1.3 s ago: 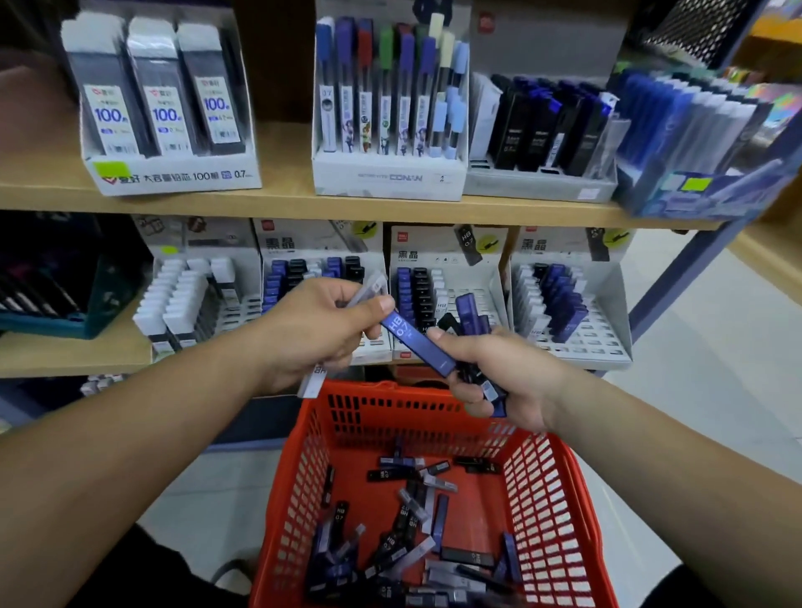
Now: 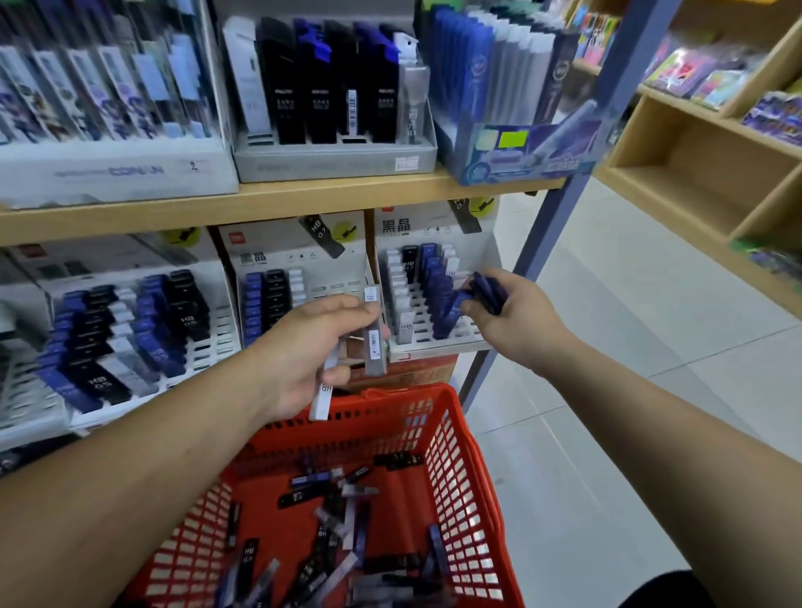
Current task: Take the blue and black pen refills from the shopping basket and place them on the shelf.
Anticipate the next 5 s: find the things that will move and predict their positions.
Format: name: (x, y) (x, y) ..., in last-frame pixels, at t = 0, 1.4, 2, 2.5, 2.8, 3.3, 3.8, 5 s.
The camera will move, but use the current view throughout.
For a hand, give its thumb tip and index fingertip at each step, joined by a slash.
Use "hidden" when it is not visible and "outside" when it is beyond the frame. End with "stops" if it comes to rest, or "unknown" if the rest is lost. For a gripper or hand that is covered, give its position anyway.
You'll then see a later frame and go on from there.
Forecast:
translucent white refill case: (373, 331) (386, 316) (427, 355) (467, 286) (465, 287) stops
translucent white refill case: (323, 389) (343, 337) hidden hidden hidden hidden hidden hidden
blue HB 0.7 refill case: (489, 292) (439, 298) (473, 332) (546, 335) (539, 335) (558, 334) (553, 337) (536, 351)
black HB 0.7 refill case: hidden (455, 362) (498, 384) (526, 339) (524, 323) (536, 314) (528, 311) (384, 344)
blue refill case: hidden hidden hidden hidden hidden (551, 311) (546, 293) (508, 328)
left hand: (377, 315)/(380, 319) (320, 301)/(337, 291) (423, 320)/(405, 304) (467, 269)/(464, 264) (465, 274)/(466, 272) (465, 276)/(464, 272) (490, 261)/(476, 272) (449, 278)/(447, 281)
right hand: (464, 301)/(463, 287) (405, 331)/(400, 335) (439, 372)/(443, 383) (518, 285)/(506, 324) (519, 283)/(506, 310) (554, 271)/(508, 299) (531, 306)/(504, 304) (494, 299)/(461, 325)

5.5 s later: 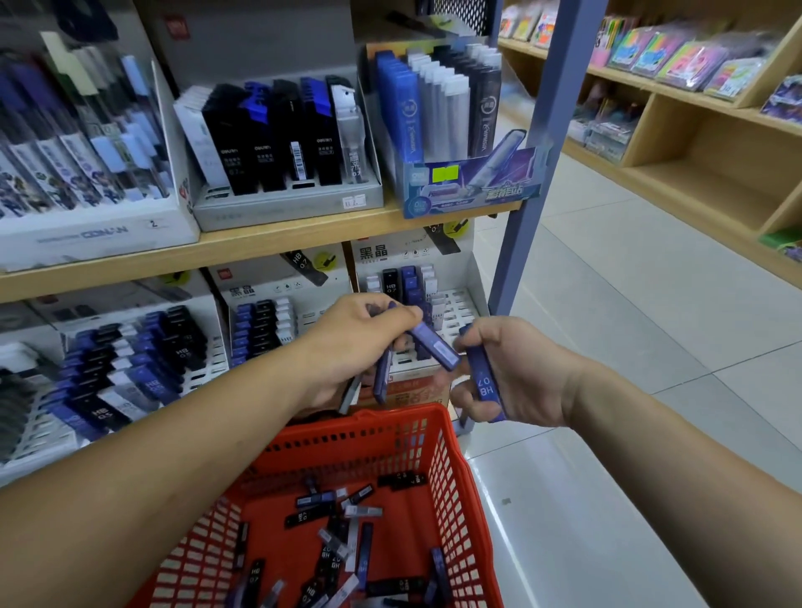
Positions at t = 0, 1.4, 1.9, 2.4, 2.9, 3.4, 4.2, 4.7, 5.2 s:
translucent white refill case: hidden hidden hidden hidden hidden (286, 387) (274, 391) (290, 353) (406, 322)
blue HB 0.7 refill case: (484, 375) (485, 307) (470, 286) (451, 283) stops
black HB 0.7 refill case: (350, 394) hidden hidden hidden (339, 405) (295, 384) (290, 393) (360, 379) (461, 365)
blue refill case: (429, 340) (413, 378) (409, 381) (411, 370) (390, 331) (362, 352) (289, 352) (363, 354) (463, 321)
blue refill case: (382, 370) hidden hidden hidden (346, 383) (294, 364) hidden hidden hidden
left hand: (419, 308)/(413, 332) (417, 358)/(407, 366) (414, 362)/(401, 374) (411, 346)/(406, 354) (376, 307)/(380, 319) (288, 293)/(300, 314) (258, 304)/(304, 333) (290, 348)/(282, 356) (407, 301)/(402, 279)
right hand: (455, 348)/(430, 366) (498, 298)/(498, 287) (486, 281)/(479, 272) (473, 279)/(454, 268) (455, 289)/(443, 260) (350, 366)/(339, 362) (281, 390)/(261, 390) (357, 382)/(332, 369) (438, 339)/(435, 350)

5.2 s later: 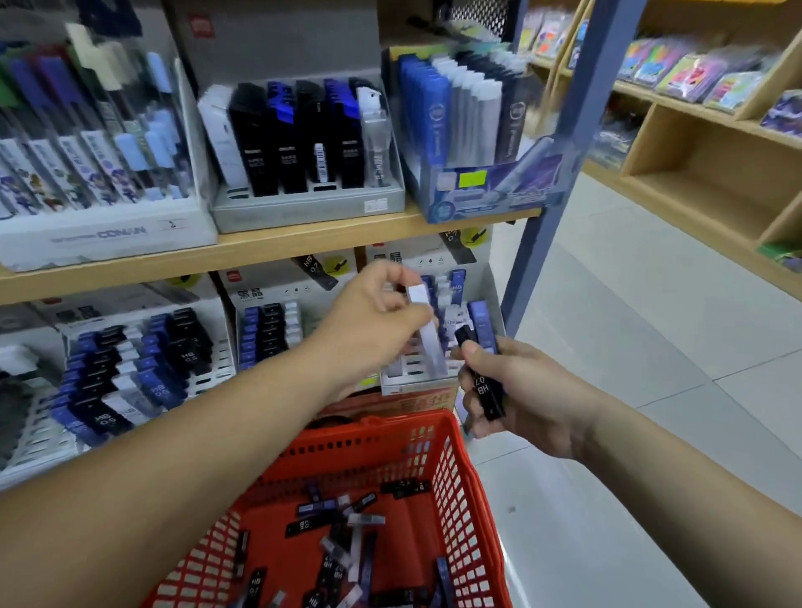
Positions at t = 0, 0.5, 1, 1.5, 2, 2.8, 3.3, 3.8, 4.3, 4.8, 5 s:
translucent white refill case: (426, 328) (463, 332) (463, 327) (464, 322) stops
black HB 0.7 refill case: (481, 374) (510, 360) (512, 354) (491, 361) (399, 286) (407, 303) hidden hidden hidden hidden hidden
blue refill case: (484, 328) (532, 334) (531, 341) (501, 322) (472, 336) (470, 330) (458, 339) (421, 335) (448, 284) (464, 292) (468, 295)
blue refill case: hidden hidden hidden (523, 340) (501, 353) (500, 354) (475, 335) (467, 357) (484, 333) (495, 327) (502, 326)
left hand: (427, 308)/(422, 285) (459, 315)/(458, 309) (492, 299)/(490, 299) (473, 365)/(491, 322) (404, 278)/(395, 275) (403, 289)/(409, 280) (443, 317)/(445, 295) (389, 311)/(398, 316) (437, 272)/(449, 263) (461, 280)/(467, 277) (467, 282)/(472, 278)
right hand: (458, 346)/(454, 358) (509, 338)/(489, 343) (514, 353)/(491, 345) (514, 334)/(500, 336) (483, 346)/(478, 350) (481, 345)/(470, 346) (469, 349)/(447, 345) (443, 339)/(434, 359) (486, 348)/(482, 338) (516, 346)/(505, 332) (524, 347)/(513, 334)

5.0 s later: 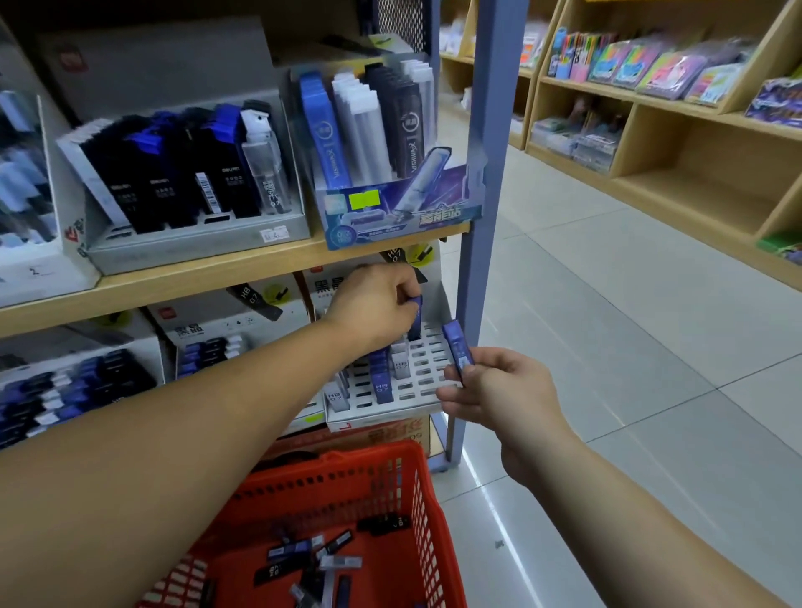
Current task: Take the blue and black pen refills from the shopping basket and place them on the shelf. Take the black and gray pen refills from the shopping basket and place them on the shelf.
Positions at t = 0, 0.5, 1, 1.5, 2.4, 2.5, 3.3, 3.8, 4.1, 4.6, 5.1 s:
blue refill case: (459, 349) (420, 342) (266, 375) (170, 363) (260, 340) stops
bunch of black and gray refill cases: hidden hidden hidden hidden hidden hidden hidden hidden hidden (302, 591) (333, 582)
left hand: (412, 305)/(416, 300) (414, 296)/(404, 324) (232, 381)/(233, 352) (141, 362)/(121, 345) (243, 325)/(251, 324) (244, 324)/(256, 326) (223, 604)/(231, 595) outside/(257, 588) outside outside outside
right hand: (471, 373)/(459, 359) (433, 371)/(425, 358) (271, 420)/(282, 397) (234, 414)/(237, 404) (241, 402)/(268, 388) (243, 405)/(267, 390) (306, 605)/(336, 577) (314, 590)/(360, 516) outside/(353, 553) outside/(330, 557) outside/(360, 562)

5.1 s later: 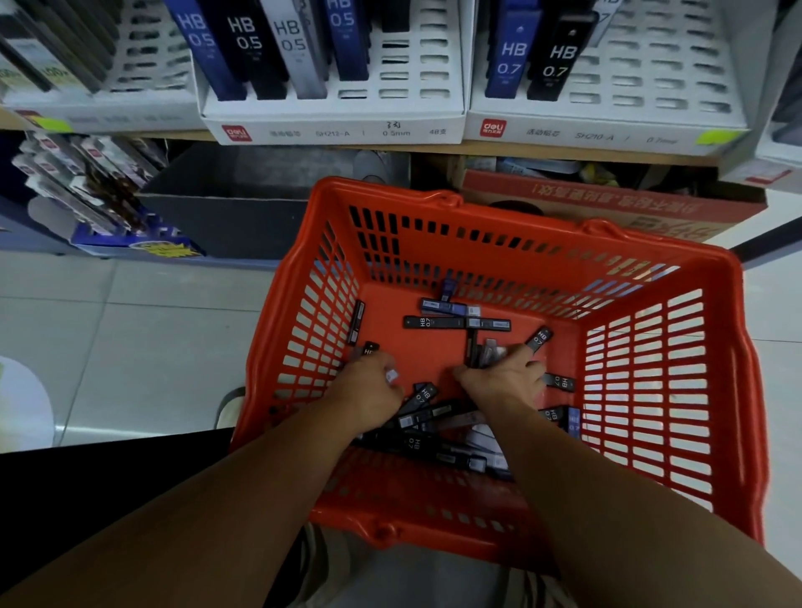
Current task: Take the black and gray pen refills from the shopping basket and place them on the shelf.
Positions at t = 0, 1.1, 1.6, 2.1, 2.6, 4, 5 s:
bunch of black and gray refill cases: (489, 356) (513, 361) (527, 378) (545, 385) (553, 407) outside outside
bunch of blue and black refill cases: hidden (446, 339) (442, 335) (489, 332) (476, 356) outside (576, 44)
black refill case: hidden (494, 335) (494, 335) (506, 344) (490, 358) outside outside
translucent gray refill case: hidden (449, 330) (449, 331) (495, 323) (477, 347) outside (634, 11)
left hand: (396, 381)/(396, 364) (441, 357)/(438, 324) (429, 359)/(435, 336) (491, 353)/(477, 318) (473, 370)/(460, 353) outside (564, 94)/(541, 92)
right hand: (455, 367)/(519, 351) (496, 380)/(508, 367) (519, 383)/(506, 369) (523, 375)/(517, 367) (520, 390)/(525, 387) (764, 20)/(738, 74) outside

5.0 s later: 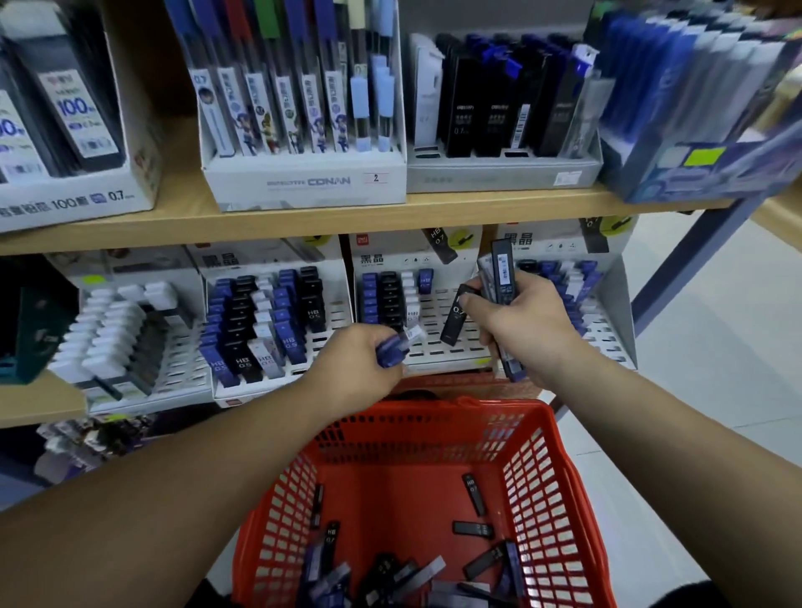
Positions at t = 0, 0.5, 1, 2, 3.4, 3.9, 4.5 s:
bunch of black and gray refill cases: (504, 295) (517, 272) (456, 258) (450, 258) (401, 302) (348, 273) (343, 260)
bunch of blue and black refill cases: (395, 349) (403, 359) (392, 338) (370, 344) (311, 390) (234, 374) (245, 348)
black refill case: (457, 315) (477, 304) (453, 293) (449, 294) hidden hidden hidden
translucent gray refill case: (414, 335) (418, 352) (411, 321) (396, 305) (358, 372) (329, 310) (327, 285)
left hand: (398, 364)/(383, 372) (381, 372)/(391, 372) (429, 342)/(410, 356) (413, 321)/(419, 329) (349, 407)/(328, 417) (246, 395)/(245, 392) (266, 352)/(263, 359)
right hand: (467, 298)/(474, 295) (494, 292)/(498, 287) (463, 279)/(460, 263) (457, 285)/(453, 271) (374, 338)/(384, 336) (333, 291)/(339, 286) (331, 272)/(340, 274)

